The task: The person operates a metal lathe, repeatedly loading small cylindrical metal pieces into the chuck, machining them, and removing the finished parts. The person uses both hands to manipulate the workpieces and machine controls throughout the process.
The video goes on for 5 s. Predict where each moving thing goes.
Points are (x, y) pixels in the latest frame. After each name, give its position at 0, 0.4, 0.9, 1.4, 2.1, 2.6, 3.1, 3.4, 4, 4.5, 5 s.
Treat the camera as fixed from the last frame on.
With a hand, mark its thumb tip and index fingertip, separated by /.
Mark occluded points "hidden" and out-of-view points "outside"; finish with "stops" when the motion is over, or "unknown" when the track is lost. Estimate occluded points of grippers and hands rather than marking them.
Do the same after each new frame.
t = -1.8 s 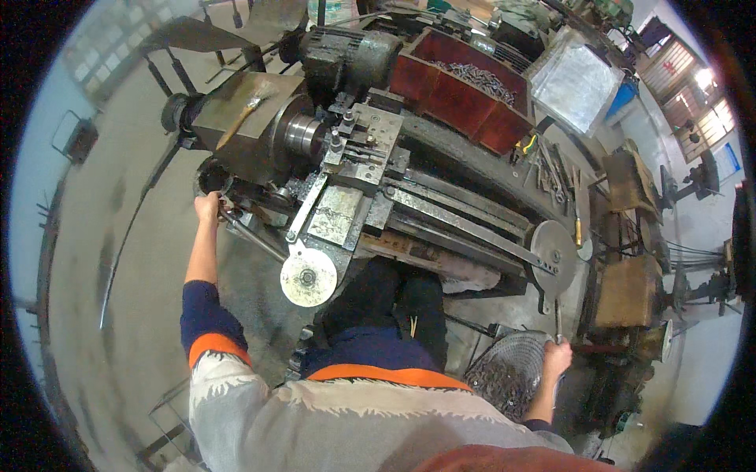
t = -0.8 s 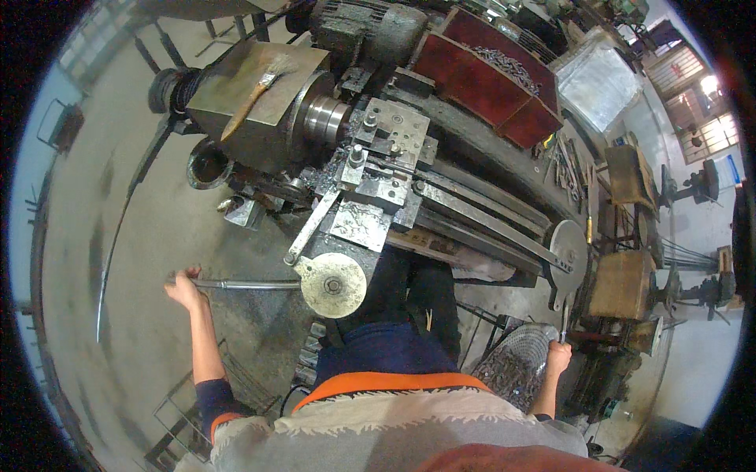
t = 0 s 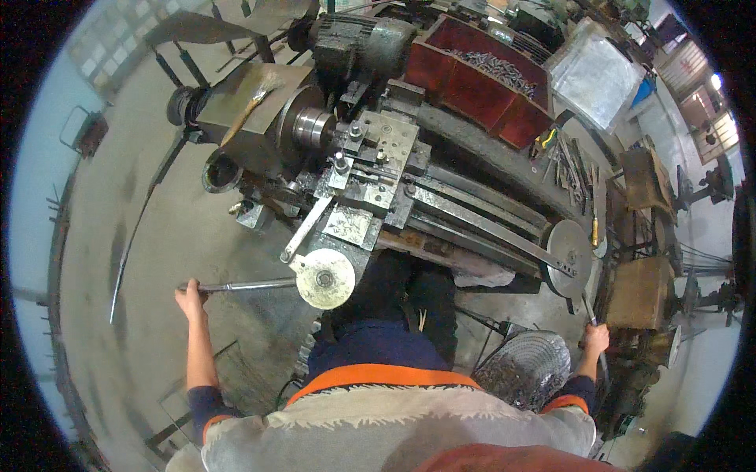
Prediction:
steel carriage feed lever with grey disc: (591, 315) (599, 331) (599, 331) (599, 331) (599, 331) (599, 331) (599, 331) (599, 331) hidden hidden hidden
long steel collet lever: (141, 214) (141, 214) (141, 214) (141, 214) (166, 236) (144, 261) (144, 261) (144, 261) (144, 261) (149, 247) (133, 203)
lathe carriage with tool post: (374, 164) (356, 162) stops
small cylindrical metal piece: (337, 132) (337, 132) (337, 132) (337, 132) (327, 129) (331, 164) (323, 186) (327, 197) (339, 127) stops
left hand: (191, 279)/(192, 283) (212, 226)/(206, 220) (255, 207)/(249, 210) (200, 205)/(194, 199) (178, 250)/(165, 247) (321, 158)/(340, 167) (317, 191)/(321, 190) (321, 204)/(324, 198) (146, 249)/(145, 237) (152, 265)/(150, 260) (144, 206)/(143, 199)
right hand: (589, 327)/(597, 330) (576, 329)/(594, 321) (556, 330)/(563, 321) (457, 156)/(449, 135) (340, 138)/(333, 128) (351, 197)/(331, 174) (355, 224)/(337, 198) (345, 243)/(337, 207) (343, 135)/(346, 129) (346, 134)/(353, 130) (348, 133)/(353, 126)

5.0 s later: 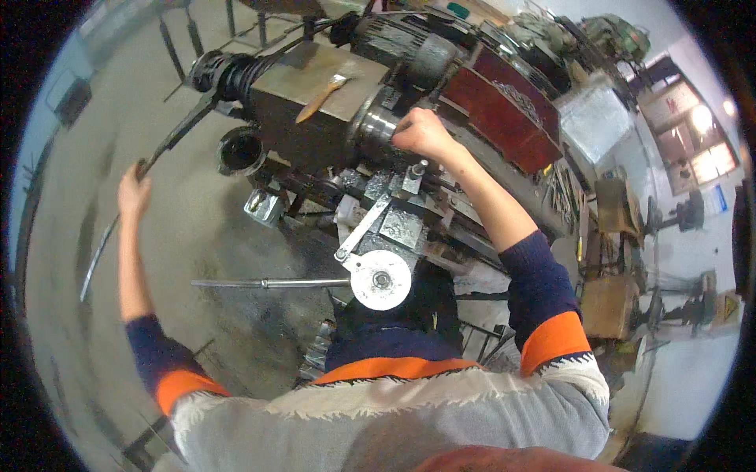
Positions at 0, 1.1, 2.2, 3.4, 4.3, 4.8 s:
steel cross-slide lever with pale disc: (289, 283) (302, 284) (314, 276) (360, 234) stops
long steel collet lever: (142, 175) (144, 190) stops
lathe carriage with tool post: (430, 179) (431, 176) (447, 174) (438, 160) stops
left hand: (142, 183)/(140, 174) (204, 261)/(202, 261) (198, 240)/(193, 236) (244, 164)/(238, 159) (262, 201)/(248, 204) (228, 202)/(221, 194)
right hand: (401, 140)/(402, 134) (572, 330)/(575, 331) (559, 343)/(563, 345) (577, 318)/(582, 320) (555, 325)/(560, 319) (557, 213)/(559, 193)

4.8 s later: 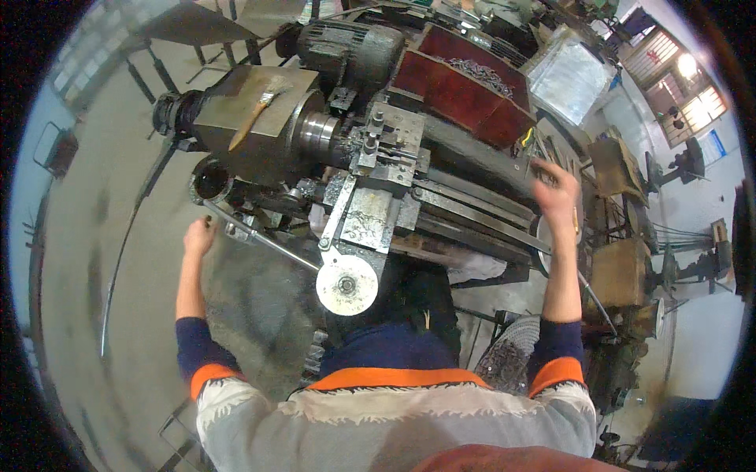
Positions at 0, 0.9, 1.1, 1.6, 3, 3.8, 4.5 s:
long steel collet lever: (129, 228) (165, 240) (178, 247) stops
small cylindrical metal piece: (339, 136) (359, 156) (405, 217) (434, 231) (549, 361) hidden hidden
small cylindrical metal piece: hidden hidden hidden hidden hidden (527, 356) (468, 232)
left hand: (212, 227)/(205, 219) (199, 255)/(189, 238) (340, 231)/(346, 207) (429, 240)/(439, 226) (275, 211)/(271, 203) (277, 209)/(273, 203) (453, 231)/(444, 223)
right hand: (534, 185)/(534, 162) (387, 191)/(366, 169) (427, 262)/(406, 229) (456, 281)/(430, 246) (542, 362)/(545, 361) (524, 361)/(527, 358) (484, 280)/(473, 247)

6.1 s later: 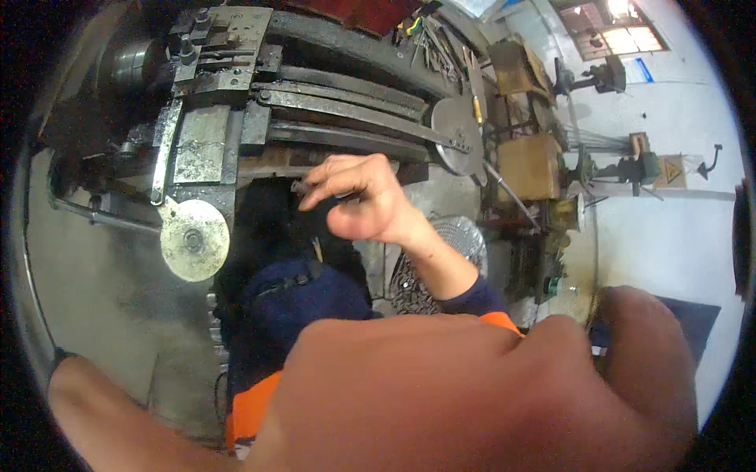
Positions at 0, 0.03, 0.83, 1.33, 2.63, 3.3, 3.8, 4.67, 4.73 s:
steel carriage feed lever with grey disc: (512, 195) (512, 195) (512, 195) (512, 195) (512, 195) (512, 195) (512, 195) (489, 193) (486, 195)
long steel collet lever: (27, 271) (27, 271) (27, 271) (27, 271) (36, 295) hidden hidden hidden hidden
small cylindrical metal piece: (298, 188) (297, 190) (303, 196) hidden (175, 55) (183, 59) (167, 65) stops
left hand: (497, 396)/(506, 379) (502, 387)/(510, 372) (510, 361)/(517, 347) (367, 171)/(408, 168) (59, 330)/(54, 330) unknown
right hand: (340, 214)/(307, 202) (339, 217)/(306, 204) (342, 224)/(313, 211) (334, 207)/(329, 198) (181, 69)/(176, 64) (189, 68)/(182, 62) (395, 120)/(391, 97) (486, 204)/(490, 200) (485, 212)/(491, 208)

